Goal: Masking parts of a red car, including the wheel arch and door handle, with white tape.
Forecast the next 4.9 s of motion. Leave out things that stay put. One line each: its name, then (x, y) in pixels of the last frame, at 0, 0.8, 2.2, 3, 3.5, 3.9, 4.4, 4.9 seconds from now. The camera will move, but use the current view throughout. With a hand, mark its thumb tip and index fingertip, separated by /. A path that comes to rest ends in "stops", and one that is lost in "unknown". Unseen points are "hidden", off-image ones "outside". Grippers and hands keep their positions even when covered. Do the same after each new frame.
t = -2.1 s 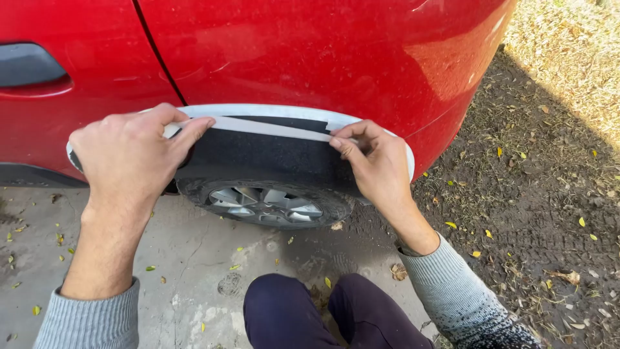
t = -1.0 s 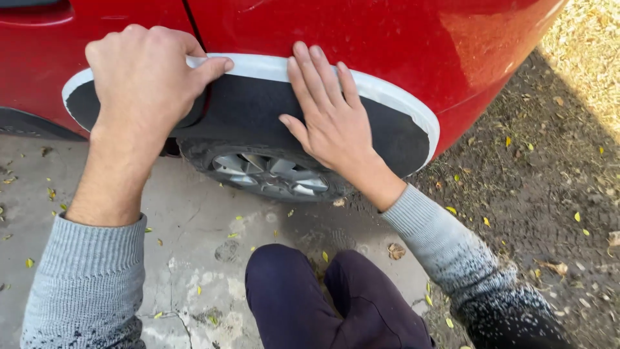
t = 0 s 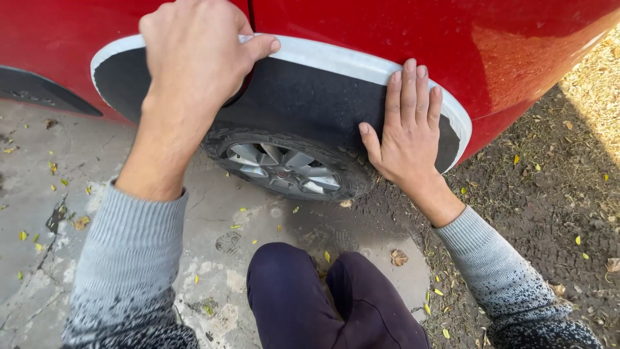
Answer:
left hand: (277, 46)/(244, 40) (168, 37)/(163, 43) (101, 51)/(99, 56) (68, 83)/(76, 90) (93, 75)/(103, 82) (96, 92)/(104, 99) (118, 101)/(129, 111) (107, 109)/(116, 115)
right hand: (364, 125)/(401, 76) (270, 111)/(280, 49) (216, 117)/(199, 62) (201, 122)/(189, 76) (153, 123)/(141, 81) (141, 131)/(138, 90) (152, 130)/(142, 86) (123, 138)/(114, 102)

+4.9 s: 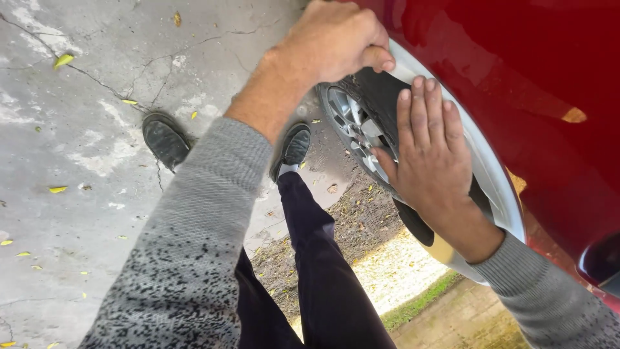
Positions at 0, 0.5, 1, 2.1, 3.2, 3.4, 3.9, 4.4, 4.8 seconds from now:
roll of white masking tape with blue core: hidden (334, 47) hidden hidden hidden hidden (381, 73) (378, 80) (360, 80)
left hand: (389, 61)/(378, 57) (359, 58)/(355, 52) (352, 28)/(350, 24) (359, 29)/(360, 37) (333, 2)/outside (348, 8)/outside (380, 30)/(392, 48) (374, 41)/(389, 52) (356, 43)/(368, 58)
right hand: (374, 146)/(410, 89) (367, 135)/(395, 74) (365, 131)/(382, 75) (344, 101)/(351, 38) outside (360, 3)/outside (376, 1)/outside (366, 38)/(354, 15) (365, 45)/(354, 18)

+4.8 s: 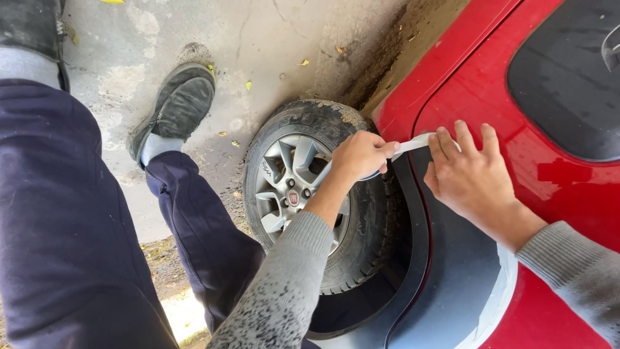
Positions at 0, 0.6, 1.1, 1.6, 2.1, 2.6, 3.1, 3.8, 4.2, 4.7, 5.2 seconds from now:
roll of white masking tape with blue core: (368, 172) (373, 177) (372, 171) (374, 181) (389, 189) (300, 177) (312, 189) outside outside outside (237, 331)
left hand: (398, 145)/(387, 161) (400, 149)/(393, 163) (398, 143)/(388, 162) (405, 148)/(396, 165) (391, 160)/(396, 170) (275, 152)/(283, 159) (291, 156)/(305, 161) outside outside outside (224, 340)/(242, 339)
right hand: (433, 162)/(437, 135) (436, 161)/(440, 129) (433, 163)/(427, 134) (407, 175)/(414, 140) (404, 176)/(401, 144) (424, 188)/(408, 163) (432, 189)/(474, 157) outside/(339, 345) outside outside (233, 337)/(236, 338)

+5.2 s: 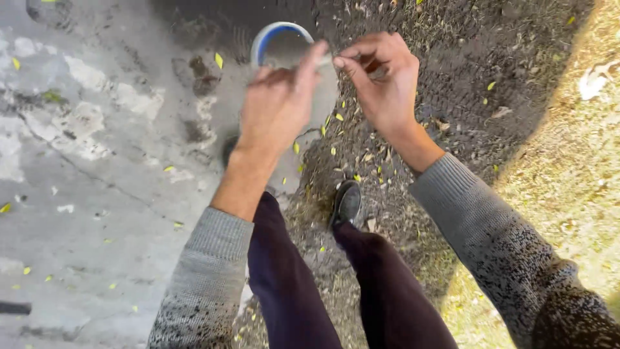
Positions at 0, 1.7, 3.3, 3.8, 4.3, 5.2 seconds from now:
roll of white masking tape with blue core: (284, 48) (224, 2) hidden (264, 12) (270, 64) hidden
left hand: (318, 77)/(317, 44) outside unknown
right hand: (338, 56)/(344, 52) outside outside outside outside outside

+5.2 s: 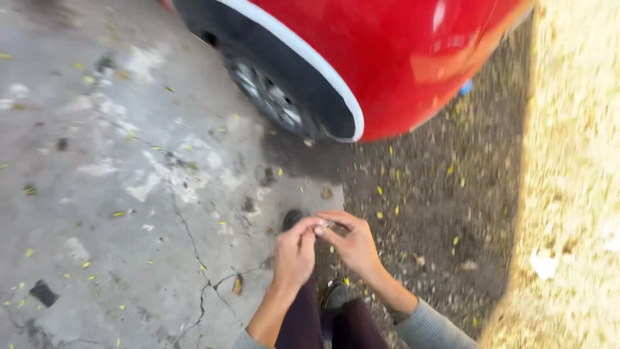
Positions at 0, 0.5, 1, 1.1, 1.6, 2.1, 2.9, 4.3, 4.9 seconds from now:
left hand: (309, 228)/(320, 220) (65, 339)/(78, 309) outside outside outside outside outside outside outside
right hand: (316, 229)/(315, 215) (113, 298)/(132, 286) outside outside outside outside outside outside outside

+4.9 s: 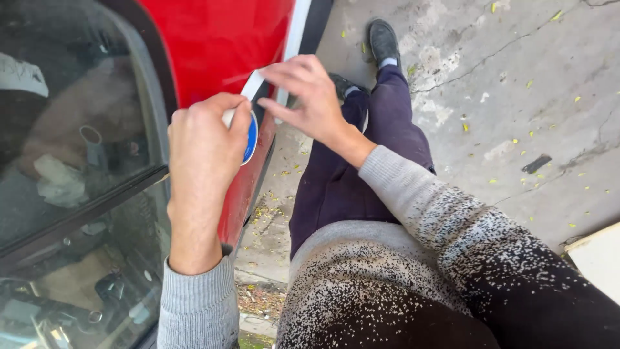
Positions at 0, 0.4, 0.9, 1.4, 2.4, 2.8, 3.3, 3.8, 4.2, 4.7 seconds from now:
roll of white masking tape with blue core: (243, 135) (245, 124) (237, 121) (237, 122) (249, 121) (264, 110) (268, 137) (247, 186) hidden hidden
left hand: (244, 102)/(237, 99) (256, 86)/(250, 83) (251, 84)/(240, 78) (248, 82)/(236, 79) (248, 82)/(243, 83) (249, 74)/(247, 69) (253, 113)/(250, 109) (250, 171)/(247, 174) (254, 171)/(255, 180) (260, 168)/(262, 180)
right hand: (262, 103)/(256, 73) (297, 58)/(275, 73) (273, 74)/(262, 75) (270, 71)/(265, 72) (260, 86)/(262, 62) (272, 78)/(267, 56) (277, 97)/(261, 96) (287, 104)/(259, 105) (308, 140)/(274, 163) (299, 150)/(274, 163)

